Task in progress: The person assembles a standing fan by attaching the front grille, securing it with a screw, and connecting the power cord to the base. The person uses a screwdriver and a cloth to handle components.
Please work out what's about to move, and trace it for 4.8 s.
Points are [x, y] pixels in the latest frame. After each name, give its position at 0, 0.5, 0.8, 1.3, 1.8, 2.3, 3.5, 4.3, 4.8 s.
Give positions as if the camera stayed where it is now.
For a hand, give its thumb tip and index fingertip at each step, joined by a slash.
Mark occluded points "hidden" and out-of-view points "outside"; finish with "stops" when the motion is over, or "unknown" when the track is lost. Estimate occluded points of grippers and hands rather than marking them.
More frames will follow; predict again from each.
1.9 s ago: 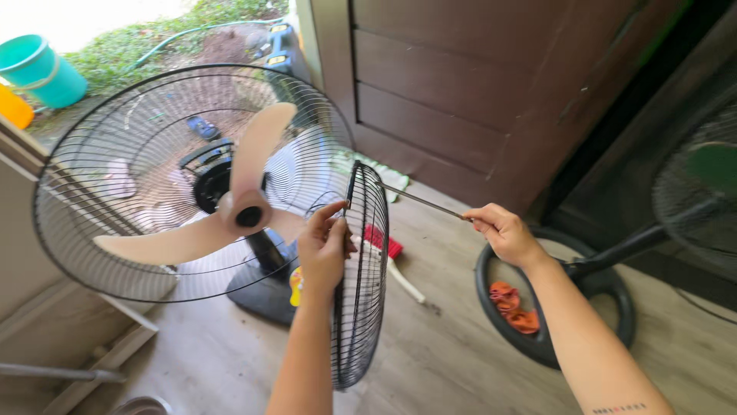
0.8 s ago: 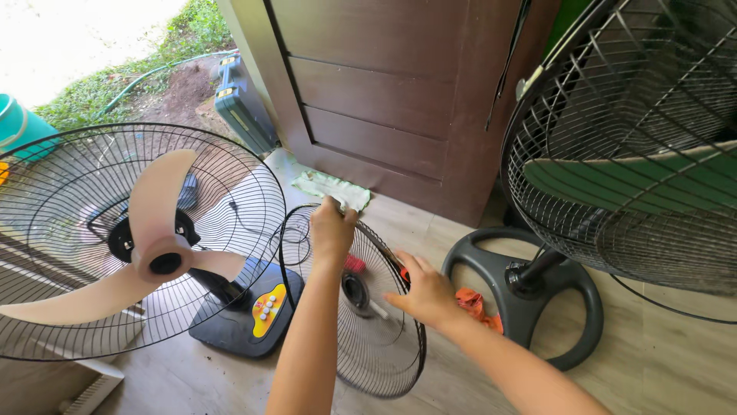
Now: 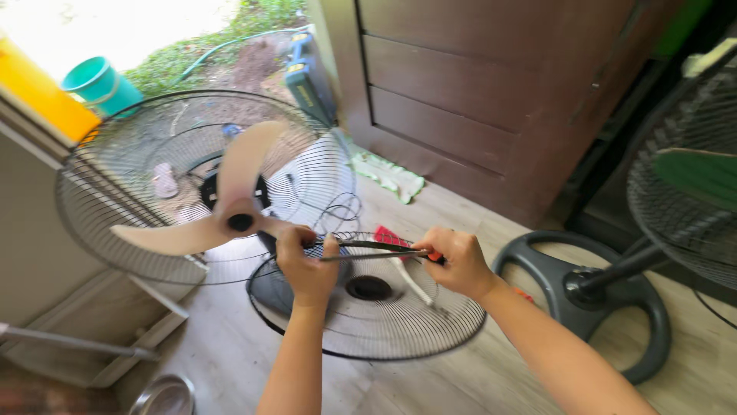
black wire front fan grille: [368, 294] [301, 289] [292, 287] [298, 285] [300, 283] [301, 284] [295, 286] [313, 319] [304, 326]
red and black screwdriver: [403, 252] [342, 237] [365, 235] [359, 236] [370, 236] [374, 238] [375, 219] [379, 217] [474, 211]
left hand: [329, 237]/[313, 240] [278, 246]/[273, 247] [264, 244]/[262, 240] [266, 246]/[268, 236] [279, 249]/[271, 233] [283, 249]/[273, 234] [267, 249]/[257, 239] [269, 260]/[267, 251] [278, 271]/[284, 262]
right hand: [427, 256]/[421, 246] [360, 253]/[358, 234] [383, 237]/[379, 225] [382, 236]/[378, 230] [391, 243]/[386, 230] [406, 243]/[392, 227] [426, 199]/[423, 195] [421, 198]/[424, 189] [504, 165]/[500, 167]

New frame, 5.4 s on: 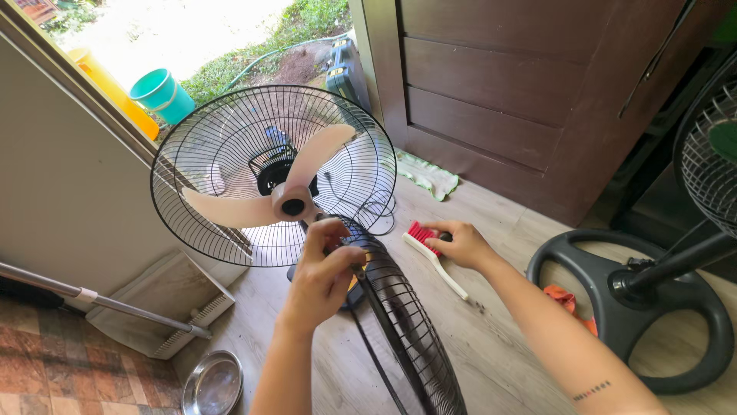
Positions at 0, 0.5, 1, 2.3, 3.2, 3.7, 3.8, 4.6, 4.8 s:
black wire front fan grille: [397, 323] [403, 315] [392, 331] [296, 199] [301, 189] stops
red and black screwdriver: [444, 237] [488, 256] [437, 228] [237, 58] [283, 74] [269, 78] [268, 79] [202, 86] [203, 84]
left hand: [347, 266]/[360, 254] [398, 271]/[391, 243] [392, 295]/[382, 239] [285, 282]/[293, 268] [324, 262]/[319, 259] [321, 259]/[322, 254] [322, 258]/[322, 254] [320, 261]/[324, 249] [320, 262]/[324, 248]
right hand: [428, 242]/[425, 226] [459, 216]/[444, 201] [421, 251]/[408, 239] [243, 84]/[263, 76] [213, 95]/[232, 85] [212, 99]/[232, 92] [211, 98]/[233, 91] [215, 101]/[230, 89] [215, 98]/[230, 85]

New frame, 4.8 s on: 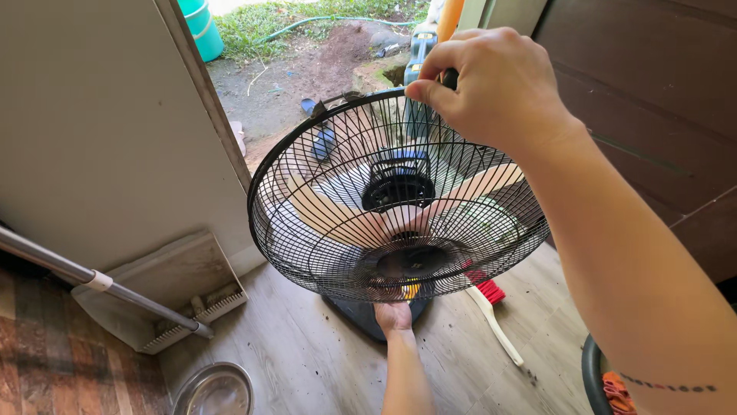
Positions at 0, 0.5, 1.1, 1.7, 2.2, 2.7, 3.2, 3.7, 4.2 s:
black wire front fan grille: [401, 213] [395, 215] [378, 210] [379, 207] [383, 202] [405, 205] [414, 207] [419, 206] [426, 204]
red and black screwdriver: [451, 78] [483, 113] [457, 349] [474, 354] stops
left hand: [370, 287]/[376, 271] [366, 288]/[375, 269] [367, 288]/[373, 273] [370, 286]/[375, 272] [366, 284]/[379, 274] [369, 288]/[379, 273] [308, 286]/[311, 273] [304, 283]/[317, 283] [305, 280]/[317, 276]
right hand: [408, 91]/[430, 79] [436, 103]/[460, 87] [430, 391]/[426, 392] [557, 233]/[545, 215] [568, 206]/[550, 200] [572, 201]/[558, 201] [576, 201]/[559, 201] [577, 204]/[560, 212] [579, 201]/[565, 206]

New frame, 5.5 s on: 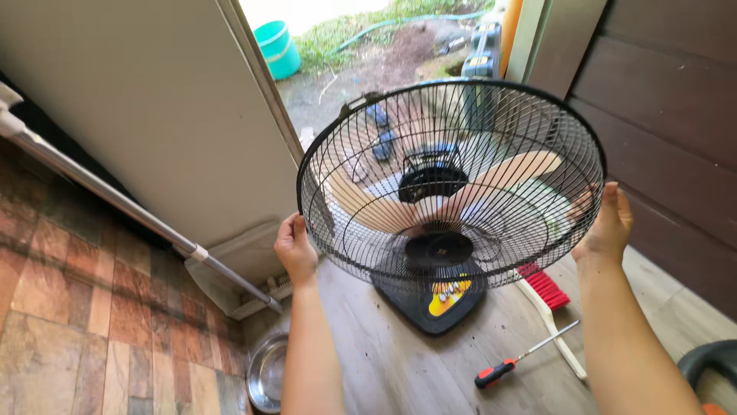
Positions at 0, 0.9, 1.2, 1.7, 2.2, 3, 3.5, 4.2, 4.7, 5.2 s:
black wire front fan grille: [447, 205] [441, 205] [412, 211] [418, 212] [422, 211] [406, 213] [413, 216] [428, 221] [423, 210] [433, 202]
left hand: [300, 215]/[302, 213] [297, 219]/[302, 220] [296, 221]/[302, 221] [296, 221]/[304, 222] [290, 185]/[291, 185] [280, 188]/[284, 189] [292, 193]/[298, 196] [301, 245]/[315, 234] [309, 267]/[324, 257] [317, 271]/[327, 262]
right hand: [614, 185]/[599, 191] [610, 164]/[604, 155] [519, 136]/[533, 100] [359, 94]/[377, 84] [354, 102]/[371, 87] [298, 138]/[305, 137] [288, 129]/[276, 119] [547, 129]/[546, 121] [585, 180]/[564, 184] [586, 209]/[551, 199]

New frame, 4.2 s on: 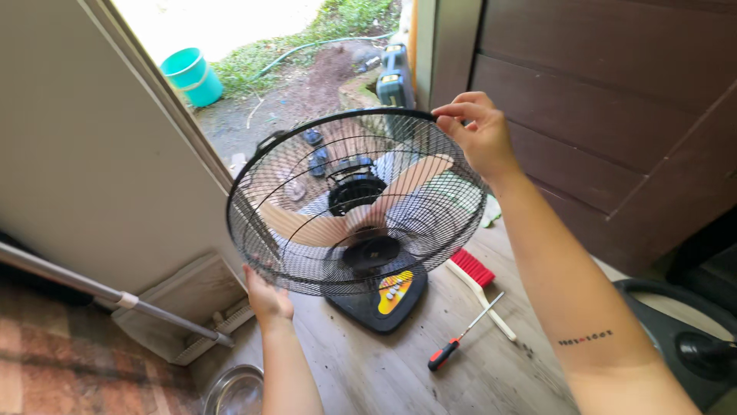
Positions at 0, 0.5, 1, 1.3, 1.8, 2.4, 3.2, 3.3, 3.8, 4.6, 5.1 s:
black wire front fan grille: [362, 217] [356, 209] [364, 201] [364, 201] [366, 193] stops
red and black screwdriver: [462, 335] [462, 335] [462, 335] [462, 335] [459, 320] [434, 324] [349, 346] stops
white brush with red bristles: [476, 285] [476, 285] [476, 285] [476, 285] [471, 274] [480, 271] [385, 315] [419, 284] [414, 287] [339, 253] [375, 295]
black standing fan with pale blades: [357, 196] [357, 196] [357, 196] [357, 196] [357, 196] [357, 196] [357, 196] [357, 196] [357, 196] [351, 184] [352, 181]
left hand: [245, 267]/[258, 254] [257, 287]/[271, 275] [266, 290]/[275, 280] [274, 300]/[289, 290] [432, 363]/[440, 345] [413, 353]/[420, 345] [316, 360]/[322, 348] [310, 344]/[314, 332] [269, 278]/[227, 247] [293, 269]/[237, 244] [286, 272]/[236, 245]
right hand: [444, 126]/[443, 119] [483, 163]/[469, 169] [489, 187]/[463, 183] [487, 259]/[487, 256] [491, 321]/[485, 316] [510, 310]/[505, 296] [414, 335]/[419, 329] [442, 302]/[447, 302] [438, 309]/[447, 305] [353, 293]/[352, 282] [408, 304]/[413, 302]

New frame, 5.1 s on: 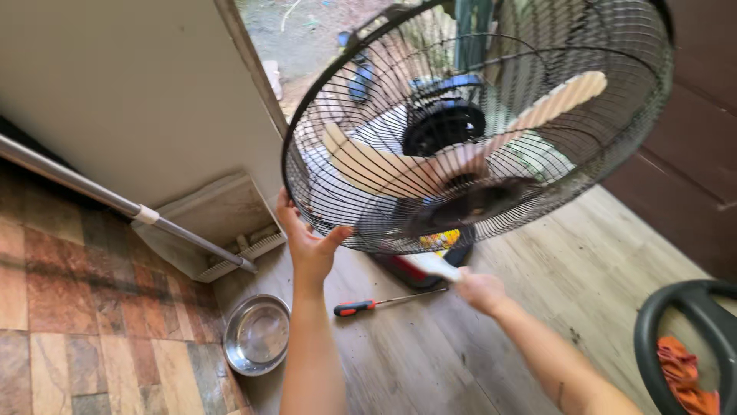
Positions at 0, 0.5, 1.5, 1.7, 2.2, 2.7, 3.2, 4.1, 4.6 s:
black wire front fan grille: [474, 148] [472, 155] [472, 155] [472, 155] [436, 153] [414, 101] [424, 107] [391, 146] [391, 146]
white brush with red bristles: [426, 264] [482, 253] [527, 253] [562, 264] [562, 264] [562, 264] [562, 264] [505, 209] [516, 210]
black standing fan with pale blades: [444, 129] [455, 138] [455, 138] [455, 138] [442, 129] [459, 105] [442, 107] [408, 133] [408, 133]
left hand: [348, 234]/[288, 188] [348, 232]/[278, 193] [445, 262]/[422, 239] [416, 266]/[403, 240] [390, 240]/[385, 220] [388, 195]/[403, 186] [437, 217]/[388, 220] [460, 269]/[434, 250] [474, 262]/[467, 241]
right hand: [459, 279]/[463, 277] [495, 280]/[506, 281] [530, 269]/[542, 264] [585, 201]/[562, 184] [584, 233]/[583, 201] [521, 274]/[541, 244] [568, 214]/[591, 199] [516, 247]/[519, 238] [521, 243]/[524, 230]

